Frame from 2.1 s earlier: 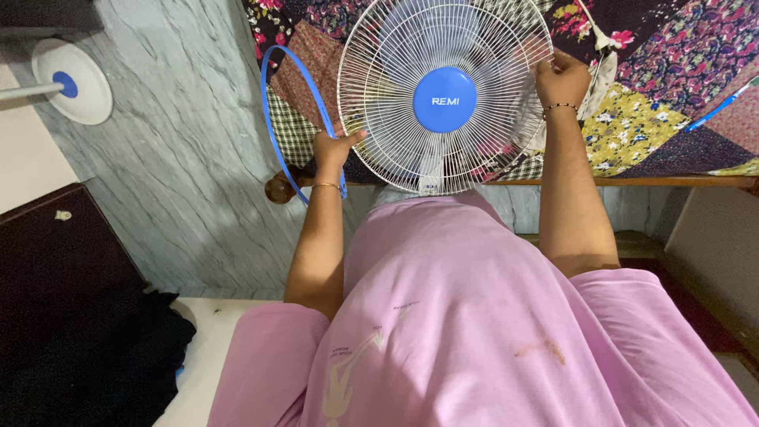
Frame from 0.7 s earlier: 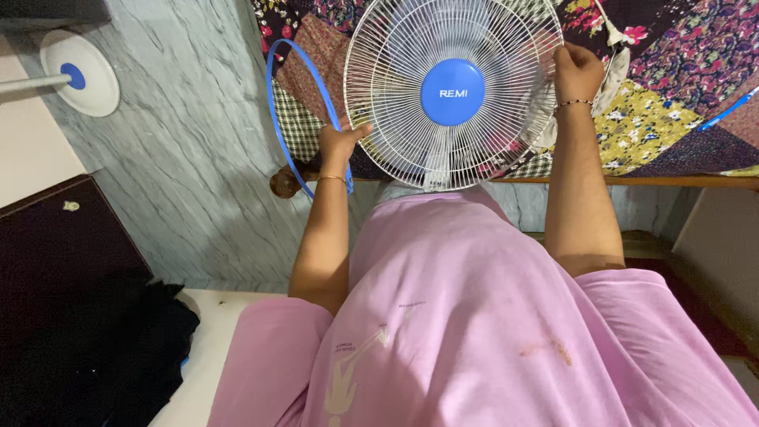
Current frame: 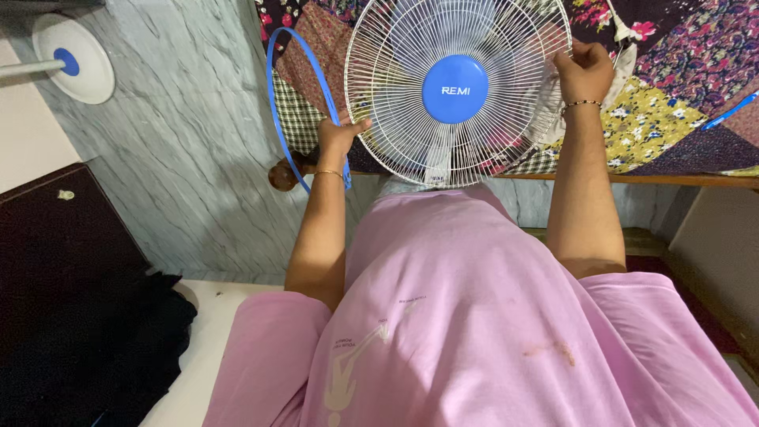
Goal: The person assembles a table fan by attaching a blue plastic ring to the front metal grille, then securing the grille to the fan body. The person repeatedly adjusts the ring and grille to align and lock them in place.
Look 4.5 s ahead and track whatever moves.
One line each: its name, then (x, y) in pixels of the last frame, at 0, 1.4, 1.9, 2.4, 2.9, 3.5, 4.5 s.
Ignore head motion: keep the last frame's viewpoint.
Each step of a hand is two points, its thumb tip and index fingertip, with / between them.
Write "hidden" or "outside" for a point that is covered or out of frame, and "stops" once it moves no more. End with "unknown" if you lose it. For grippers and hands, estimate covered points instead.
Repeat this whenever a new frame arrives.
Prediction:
blue plastic ring: (307, 113) (308, 112) (306, 111) (308, 110) (308, 111) (293, 110) (403, 59)
left hand: (370, 122)/(352, 112) (370, 118)/(350, 109) (370, 119)/(353, 107) (369, 118)/(352, 108) (370, 116)/(358, 107) (312, 97)/(321, 93) (396, 160)/(368, 134)
right hand: (560, 57)/(571, 54) (564, 51)/(571, 44) (565, 52)/(572, 48) (569, 53)/(573, 50) (572, 50)/(576, 47) (570, 45)/(590, 30) (565, 57)/(555, 29)

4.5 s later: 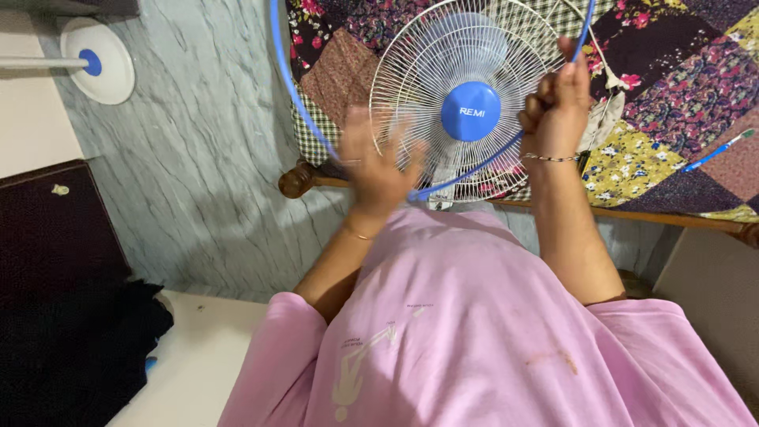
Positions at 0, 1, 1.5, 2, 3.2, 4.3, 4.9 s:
blue plastic ring: (429, 59) (505, 90) (481, 85) (475, 96) stops
left hand: (420, 141)/(398, 113) (412, 91)/(405, 76) (384, 99)/(380, 86) (377, 104)/(373, 93) (367, 106)/(365, 96) stops
right hand: (571, 63)/(562, 41) (597, 109)/(602, 99) (569, 117)/(575, 103) (566, 116)/(573, 103) (564, 118)/(571, 104) (563, 119)/(573, 104) (561, 126)/(570, 108)

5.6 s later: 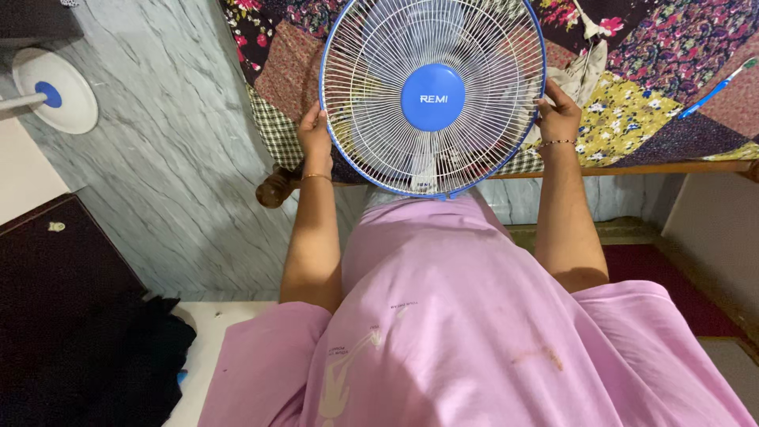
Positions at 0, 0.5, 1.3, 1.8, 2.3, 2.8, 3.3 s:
left hand: (323, 110)/(321, 100) (322, 111)/(321, 100) (325, 112)/(323, 102) (322, 112)/(322, 100) (322, 116)/(317, 99) (318, 85)/(313, 97) (309, 54)/(311, 67)
right hand: (538, 101)/(544, 78) (537, 100)/(542, 79) (542, 105)/(552, 67) (541, 104)/(541, 66) (538, 99)/(541, 71) (550, 64)/(548, 62) (542, 53)/(542, 44)

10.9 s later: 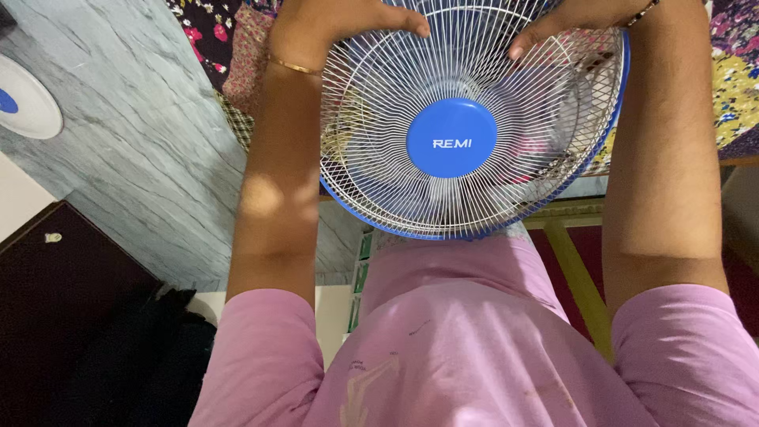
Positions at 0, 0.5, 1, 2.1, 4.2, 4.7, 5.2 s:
blue plastic ring: (463, 89) (458, 88) (452, 88) (463, 78) (450, 97) (462, 84) (434, 108)
white front fan grille with blue REMI cap: (454, 119) (453, 116) (451, 113) (471, 99) (463, 111) (482, 100) (455, 116)
fan head with blue blades and rear grille: (458, 107) (454, 104) (449, 101) (457, 94) (449, 108) (462, 99) (435, 120)

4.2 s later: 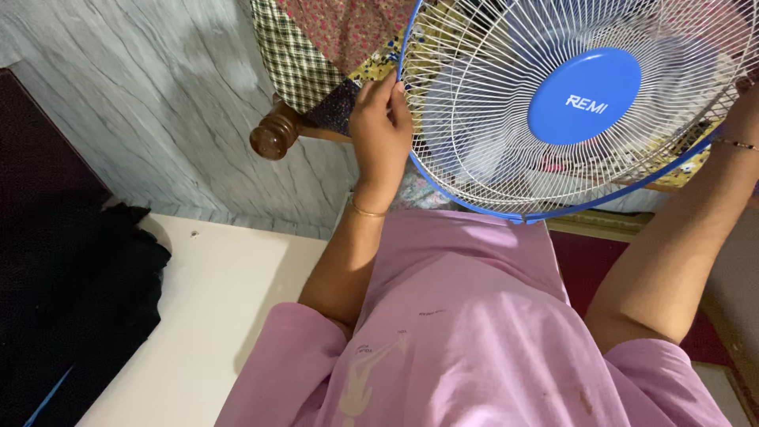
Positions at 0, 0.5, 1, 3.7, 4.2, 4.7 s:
blue plastic ring: (584, 65) (571, 60) (546, 75) (559, 123) stops
white front fan grille with blue REMI cap: (584, 87) (581, 85) (563, 92) (542, 122) (544, 107) (550, 93)
fan head with blue blades and rear grille: (563, 81) (556, 80) (532, 91) (548, 125) stops
left hand: (400, 84)/(397, 69) (395, 88)/(391, 62) (396, 98)/(386, 71) (429, 105)/(406, 83) (431, 100)/(409, 83) (426, 105)/(400, 98)

